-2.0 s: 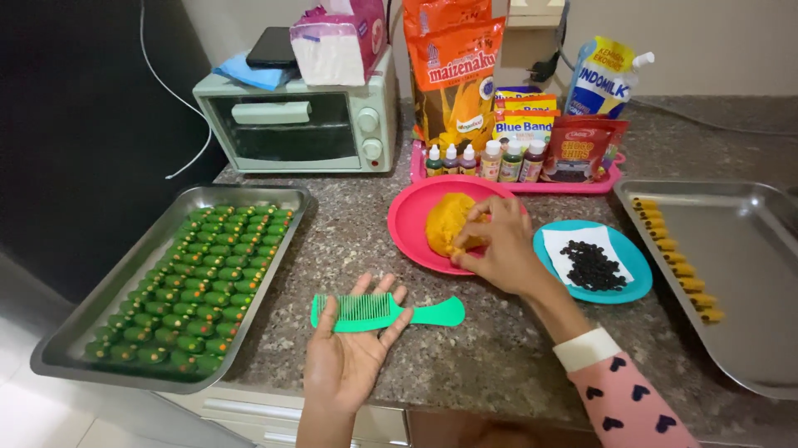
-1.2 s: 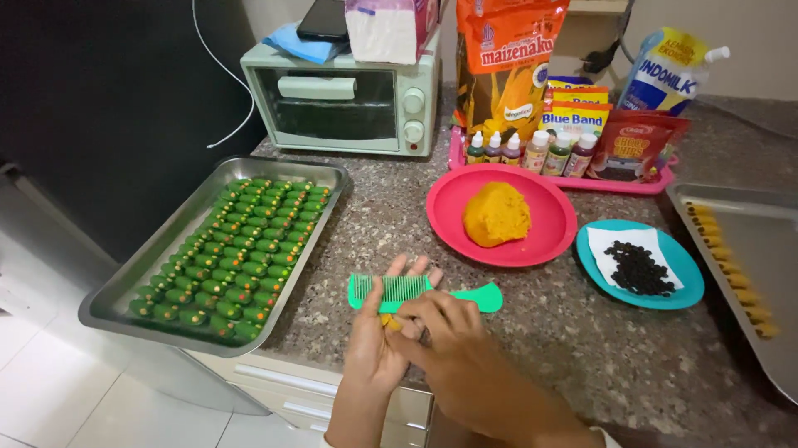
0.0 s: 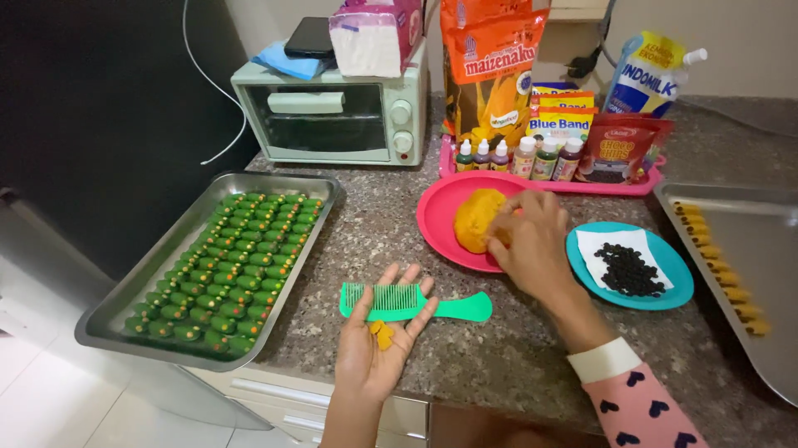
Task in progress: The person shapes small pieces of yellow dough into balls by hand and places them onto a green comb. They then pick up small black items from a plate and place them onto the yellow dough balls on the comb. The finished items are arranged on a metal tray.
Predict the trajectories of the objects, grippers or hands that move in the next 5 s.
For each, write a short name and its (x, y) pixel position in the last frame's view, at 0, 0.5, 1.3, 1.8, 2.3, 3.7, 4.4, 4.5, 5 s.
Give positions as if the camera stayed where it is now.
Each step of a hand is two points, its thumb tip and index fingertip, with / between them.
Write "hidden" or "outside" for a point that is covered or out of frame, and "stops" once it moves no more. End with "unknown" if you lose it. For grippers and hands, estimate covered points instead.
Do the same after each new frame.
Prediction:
green plastic comb: (413, 304) (403, 300) (462, 317) (422, 308) (417, 305) (460, 309) (446, 306) (451, 308) (460, 307)
small yellow dough piece: (382, 335) (382, 334) (383, 345) hidden hidden (386, 343) (382, 350) (381, 352) (379, 339)
left hand: (371, 285)/(397, 267) (368, 287)/(396, 266) (343, 282)/(391, 263) (350, 288)/(398, 269) (338, 289)/(387, 264) (350, 282)/(399, 262) (343, 283)/(377, 250) (344, 287)/(376, 254) (348, 283)/(395, 256)
right hand: (491, 240)/(493, 233) (416, 333)/(390, 319) (326, 281)/(308, 236) (294, 347)/(276, 275) (318, 365)/(303, 293) (356, 272)/(356, 219) (338, 282)/(336, 234) (338, 281)/(335, 231) (362, 279)/(361, 231)

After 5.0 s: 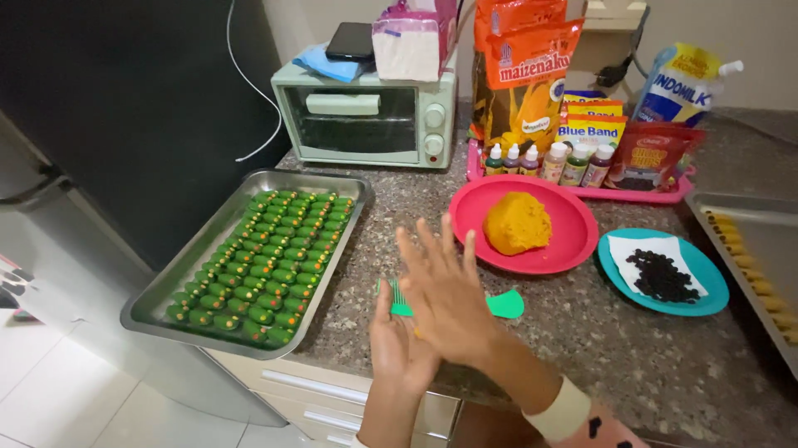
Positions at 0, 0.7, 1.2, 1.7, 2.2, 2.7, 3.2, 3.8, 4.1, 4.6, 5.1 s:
green plastic comb: (496, 305) (480, 306) (479, 305) (410, 309) (403, 308) (429, 305) (423, 304) (423, 307) (436, 296) (431, 306) (429, 306)
small yellow dough piece: (418, 333) hidden hidden (414, 310) (411, 299) (408, 288) (413, 289) (419, 291) stops
left hand: (387, 278)/(431, 254) (378, 279)/(395, 245) (378, 283)/(415, 252) (381, 280)/(423, 260) (379, 279)/(418, 254) (394, 280)/(421, 266) (399, 282)/(425, 267) (397, 283)/(422, 265) (398, 282)/(422, 266) (403, 282)/(428, 264) (404, 283)/(431, 265)
right hand: (404, 274)/(401, 228) (379, 291)/(371, 248) (399, 274)/(392, 235) (395, 248)/(393, 216) (381, 251)/(383, 219) (381, 229)/(386, 202) (408, 280)/(404, 255) (417, 299)/(413, 289) (418, 300)/(417, 279) (427, 304)/(426, 292) (423, 303)/(425, 292)

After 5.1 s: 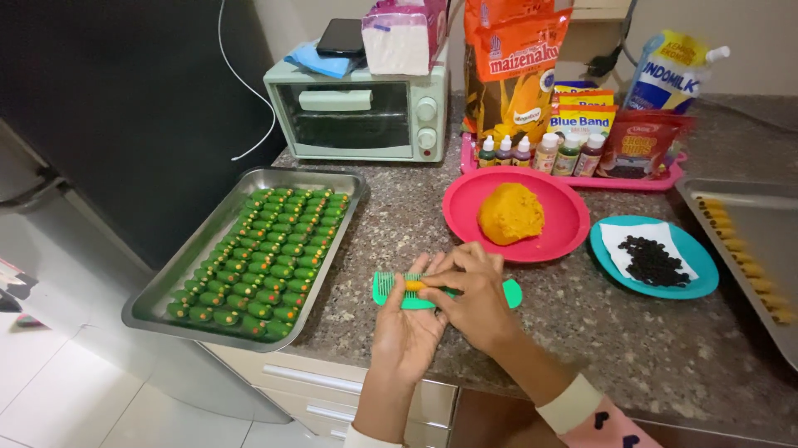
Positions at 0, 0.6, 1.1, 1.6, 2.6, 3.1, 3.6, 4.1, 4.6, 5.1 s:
green plastic comb: (424, 296) (442, 293) (445, 292) (447, 292) (446, 293) (449, 292) (428, 298) (425, 298) (441, 294) (449, 294)
right hand: (418, 293)/(420, 282) (650, 263)/(643, 251) (684, 277)/(677, 267) (639, 249)/(626, 248) (622, 253)/(611, 249) (616, 238)/(614, 240) (418, 272)/(412, 273) (413, 280)/(405, 279) (492, 245)/(474, 239) (630, 241)/(622, 237)

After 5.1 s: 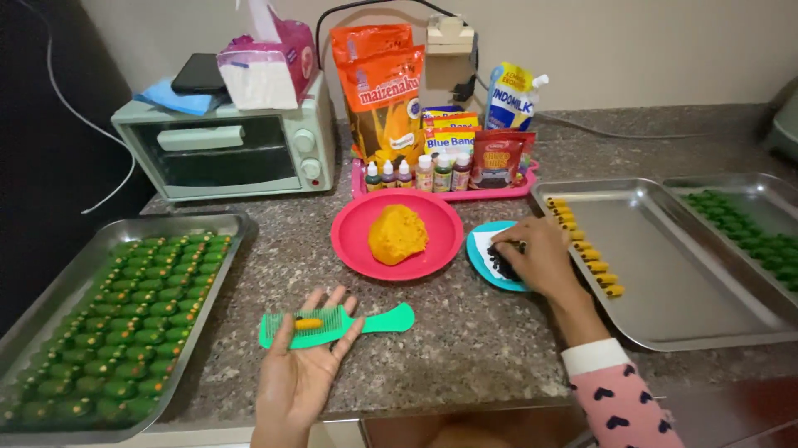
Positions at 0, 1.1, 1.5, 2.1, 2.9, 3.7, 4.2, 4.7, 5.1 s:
green plastic comb: (338, 325) (320, 328) (318, 331) (321, 328) (317, 330) (323, 327) (338, 323) stops
small yellow dough piece: (308, 324) (310, 321) (310, 325) (307, 322) (302, 324) (340, 313) (637, 287) (618, 297) (620, 303)
left hand: (288, 309)/(320, 288) (289, 314)/(309, 306) (287, 315)/(309, 307) (289, 314)/(313, 309) (281, 315)/(312, 302) (286, 315)/(319, 293) (295, 302)/(322, 292) (300, 297)/(322, 291) (301, 298)/(325, 292)
right hand: (499, 244)/(493, 241) (300, 323)/(290, 305) (299, 333)/(282, 311) (290, 330)/(290, 319) (297, 314)/(293, 309) (352, 318)/(350, 311) (647, 291)/(643, 291) (631, 299)/(634, 299) (662, 265)/(657, 258)

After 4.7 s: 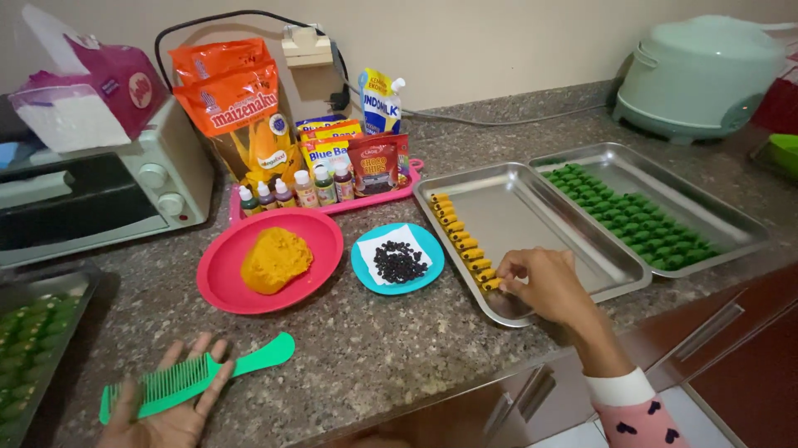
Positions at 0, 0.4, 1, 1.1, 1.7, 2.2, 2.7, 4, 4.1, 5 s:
green plastic comb: (199, 377) (201, 375) (192, 387) (192, 387) (188, 384) (188, 387) (188, 384) (168, 392) (185, 385) (189, 386)
small yellow dough piece: hidden hidden hidden hidden hidden hidden (193, 335) (153, 442) (150, 444) (147, 447)
left hand: (128, 366)/(179, 346) (130, 366)/(182, 346) (109, 390)/(170, 351) stops
right hand: (502, 284)/(503, 284) (512, 250)/(508, 243) (283, 268)/(260, 249) (281, 263)/(254, 243) (295, 261)/(261, 242) (291, 257)/(271, 258) (230, 307)/(201, 323) (130, 424)/(141, 422) (192, 343)/(191, 339) (298, 249)/(273, 245)

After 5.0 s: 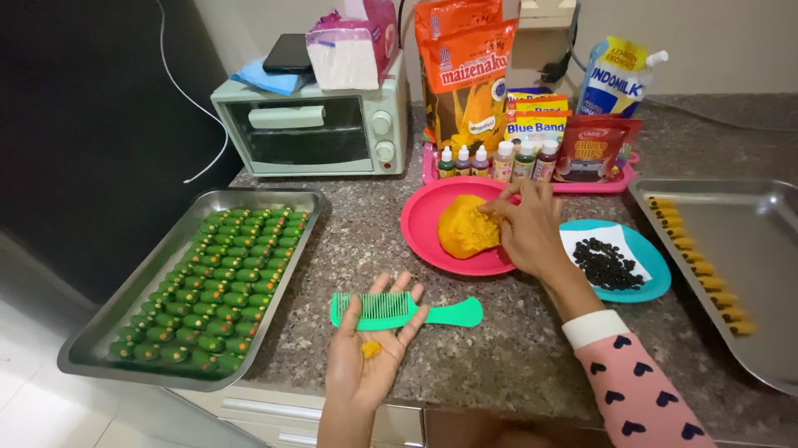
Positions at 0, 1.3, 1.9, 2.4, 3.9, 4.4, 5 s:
green plastic comb: (405, 312) (404, 313) (396, 309) (383, 313) (424, 312) (408, 311) (408, 313)
small yellow dough piece: (370, 350) (369, 350) (366, 349) (375, 348) hidden (386, 341) (386, 341)
left hand: (355, 294)/(388, 275) (353, 295)/(386, 276) (351, 297)/(385, 275) (356, 295)/(386, 288) (350, 295)/(383, 281) (338, 295)/(387, 276) (340, 295)/(387, 276)
right hand: (505, 217)/(482, 207) (501, 236)/(503, 239) (393, 355)/(360, 340) (386, 331)/(372, 328) (305, 311)/(293, 252) (520, 223)/(491, 193) (504, 232)/(478, 218)

